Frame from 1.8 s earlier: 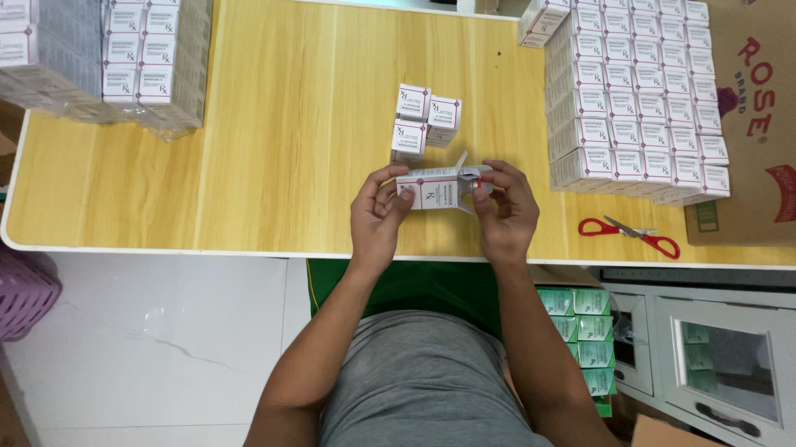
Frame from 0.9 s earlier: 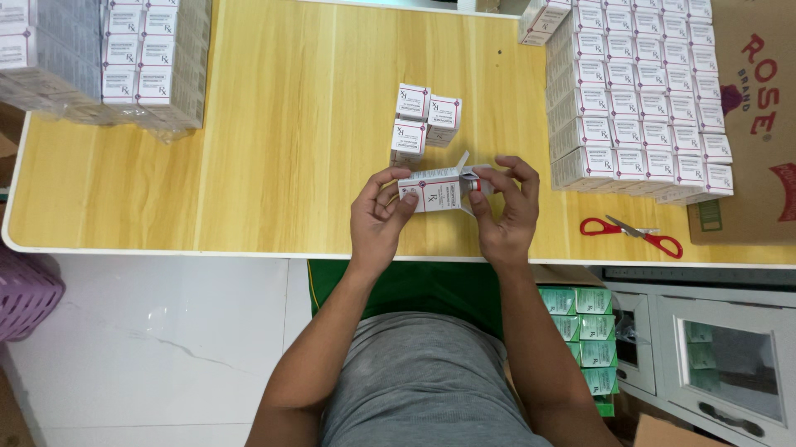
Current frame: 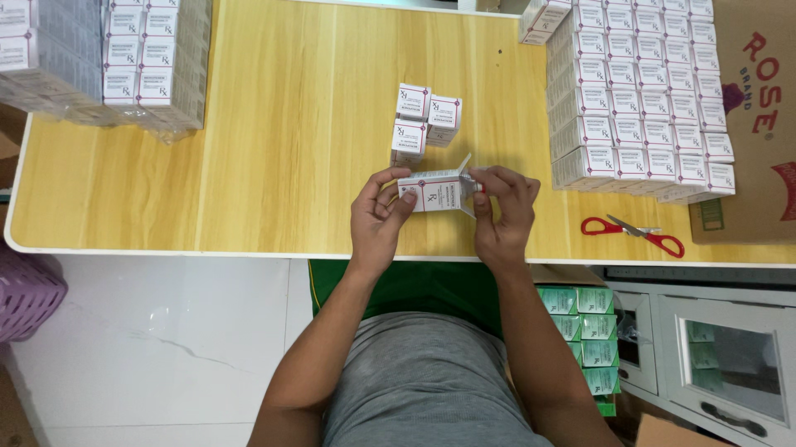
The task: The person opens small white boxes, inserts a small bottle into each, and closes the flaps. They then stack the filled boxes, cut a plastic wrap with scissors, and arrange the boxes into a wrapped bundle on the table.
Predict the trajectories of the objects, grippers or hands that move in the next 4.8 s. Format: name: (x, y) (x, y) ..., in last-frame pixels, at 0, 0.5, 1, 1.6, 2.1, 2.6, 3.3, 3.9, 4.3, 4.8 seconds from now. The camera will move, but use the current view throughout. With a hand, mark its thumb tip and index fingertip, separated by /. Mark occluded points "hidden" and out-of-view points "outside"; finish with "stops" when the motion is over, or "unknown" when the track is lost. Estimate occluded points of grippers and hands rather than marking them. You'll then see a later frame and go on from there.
small white medicine box: (432, 192) (429, 192) (430, 191) (432, 196) (425, 187) (433, 194) (445, 197) stops
small red-capped bottle: (470, 187) (471, 189) (473, 190) (476, 196) (470, 181) (461, 187) (446, 195) hidden hidden hidden
left hand: (413, 196)/(408, 174) (409, 193)/(406, 171) (411, 193)/(408, 171) (412, 195)/(410, 173) (405, 192)/(400, 171) (419, 211)/(402, 194) (440, 216)/(420, 178) (438, 213)/(430, 183) (435, 211)/(431, 186) (440, 217)/(442, 196)
right hand: (475, 189)/(474, 175) (479, 188)/(488, 182) (492, 181)/(496, 190) (502, 180)/(499, 204) (486, 189)/(498, 186) (466, 211)/(468, 188) (446, 220)/(449, 195) (449, 220)/(462, 189) (450, 214)/(457, 184) (455, 210)/(459, 186)

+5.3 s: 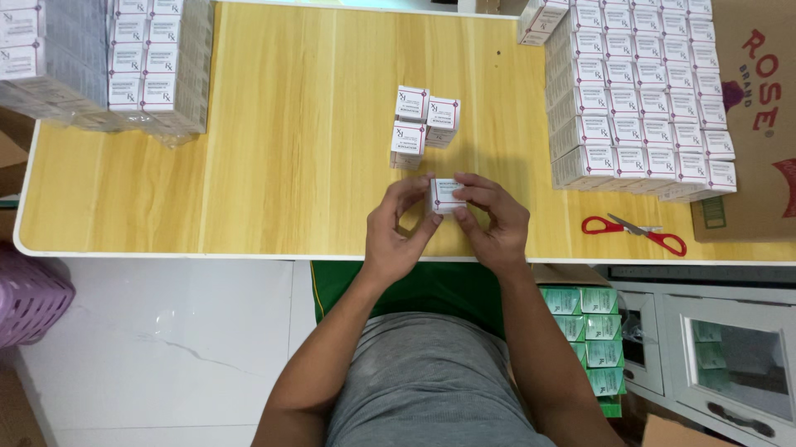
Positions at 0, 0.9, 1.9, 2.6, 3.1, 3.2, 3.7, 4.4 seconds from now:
small white medicine box: (448, 195) (449, 197) (546, 33) (535, 37) stops
small white medicine box: (408, 143) (408, 143) (408, 143) (413, 192) (423, 199) (423, 199) (428, 204) (440, 205)
left hand: (437, 216)/(425, 183) (439, 217)/(435, 192) (439, 223)/(437, 196) (414, 215)/(382, 169) (445, 232)/(423, 198) (440, 220)/(419, 187) (443, 228)/(411, 179) (450, 225)/(444, 194)
right hand: (456, 208)/(460, 194) (453, 215)/(447, 201) (520, 65)/(552, 21) (426, 209)/(424, 172) (452, 206)/(451, 178) (453, 207)/(451, 182) (456, 214)/(458, 191) (462, 218)/(466, 201)

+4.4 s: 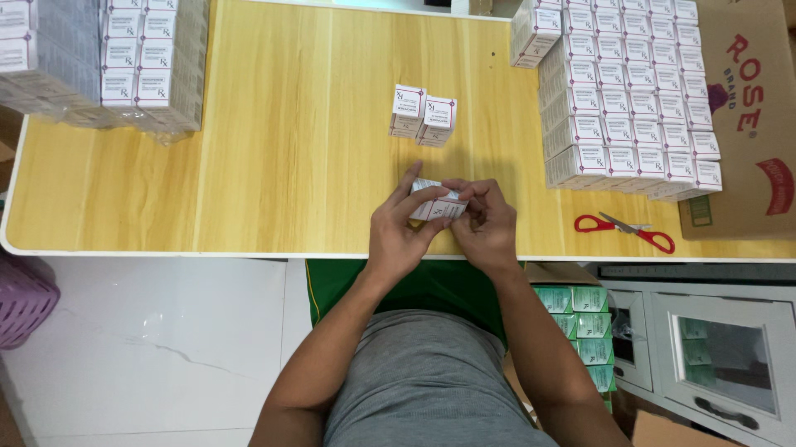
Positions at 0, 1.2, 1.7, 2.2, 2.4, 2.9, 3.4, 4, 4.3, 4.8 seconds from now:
small white medicine box: (438, 201) (427, 188) (424, 203) (421, 202) (427, 207) (425, 211) (420, 210) (409, 199) (411, 200) (414, 205)
left hand: (448, 221)/(443, 190) (415, 197)/(404, 183) (443, 224)/(420, 180) (439, 221)/(425, 182) (441, 226)/(430, 188) (439, 232)/(433, 192) (437, 233)/(430, 178) (428, 216)/(411, 172) (440, 230)/(413, 173) (436, 220)/(415, 177)
right hand: (460, 214)/(464, 197) (470, 196)/(463, 182) (455, 205)/(458, 191) (456, 199)/(456, 181) (473, 194)/(480, 180) (459, 205)/(457, 180) (471, 204)/(461, 192) (452, 216)/(450, 209) (438, 221)/(448, 204) (457, 197)/(457, 185)

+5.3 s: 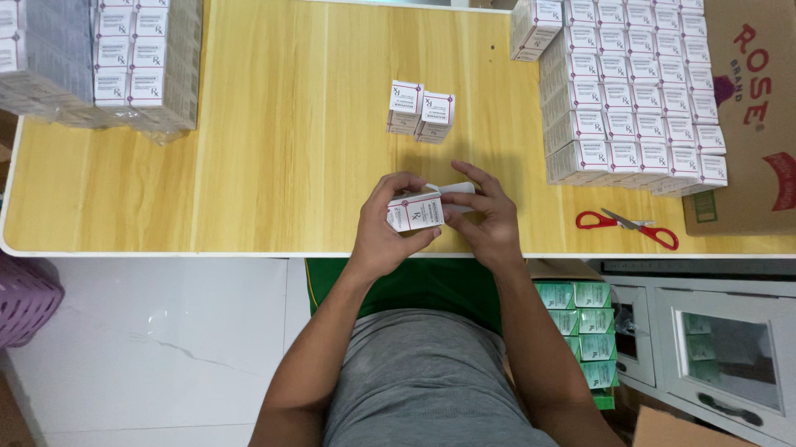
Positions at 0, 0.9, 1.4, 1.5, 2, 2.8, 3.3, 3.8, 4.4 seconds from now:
right hand: (441, 215)/(440, 195) (468, 200)/(470, 185) (479, 193)/(481, 186) (479, 192)/(481, 188) (479, 191)/(481, 197) (480, 203)/(490, 183) (473, 200)/(476, 178) stops

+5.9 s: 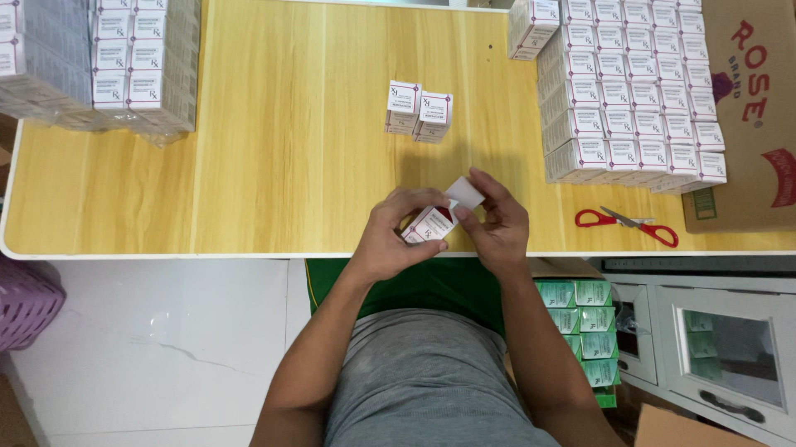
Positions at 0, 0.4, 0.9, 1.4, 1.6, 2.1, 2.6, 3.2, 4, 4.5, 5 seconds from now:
small white medicine box: (429, 225) (430, 221) (434, 220) (438, 226) (436, 225) (438, 227) (437, 228) (456, 165) (529, 60) stops
small white medicine box: (433, 115) (433, 115) (433, 115) (433, 115) (433, 115) (433, 115) (433, 115) (433, 115) (433, 115) (429, 187) (424, 185)
left hand: (443, 247)/(444, 202) (453, 241)/(429, 201) (442, 227)/(415, 189) (447, 238)/(429, 194) (446, 235)/(427, 194) (447, 242)/(431, 202) (445, 236)/(436, 201) (436, 237)/(415, 182) (429, 215)/(406, 173) (428, 209)/(396, 170) (411, 198)/(394, 158)
right hand: (458, 211)/(474, 174) (453, 215)/(474, 189) (451, 222)/(458, 204) (463, 217)/(467, 205) (459, 221)/(463, 211) (466, 219)/(469, 213) (450, 224)/(458, 211) (455, 179)/(452, 158) (453, 131)/(469, 85) (439, 198)/(447, 155) (453, 199)/(452, 167)

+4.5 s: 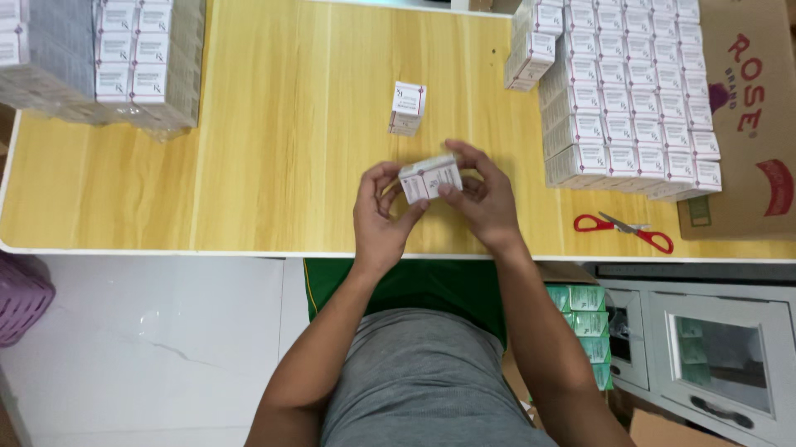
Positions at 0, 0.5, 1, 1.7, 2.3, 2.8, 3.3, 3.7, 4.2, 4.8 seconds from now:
small white medicine box: (430, 179) (425, 177) (428, 178) (435, 181) (429, 191) (418, 181) (422, 186) (426, 189) (427, 189) (408, 178)
left hand: (428, 202)/(397, 163) (411, 192)/(395, 151) (413, 195)/(388, 147) (422, 200)/(421, 164) (408, 187)/(415, 173) (415, 187)/(405, 158) (419, 188)/(410, 156) (424, 193)/(418, 162) (420, 189)/(415, 164) (395, 177)/(393, 152)
right hand: (439, 191)/(447, 148) (453, 193)/(452, 161) (452, 191)/(451, 162) (461, 192)/(456, 162) (436, 208)/(457, 157) (446, 206)/(459, 165) (451, 195)/(455, 168) (449, 204)/(461, 178) (470, 196)/(472, 177) (466, 194)/(455, 195)

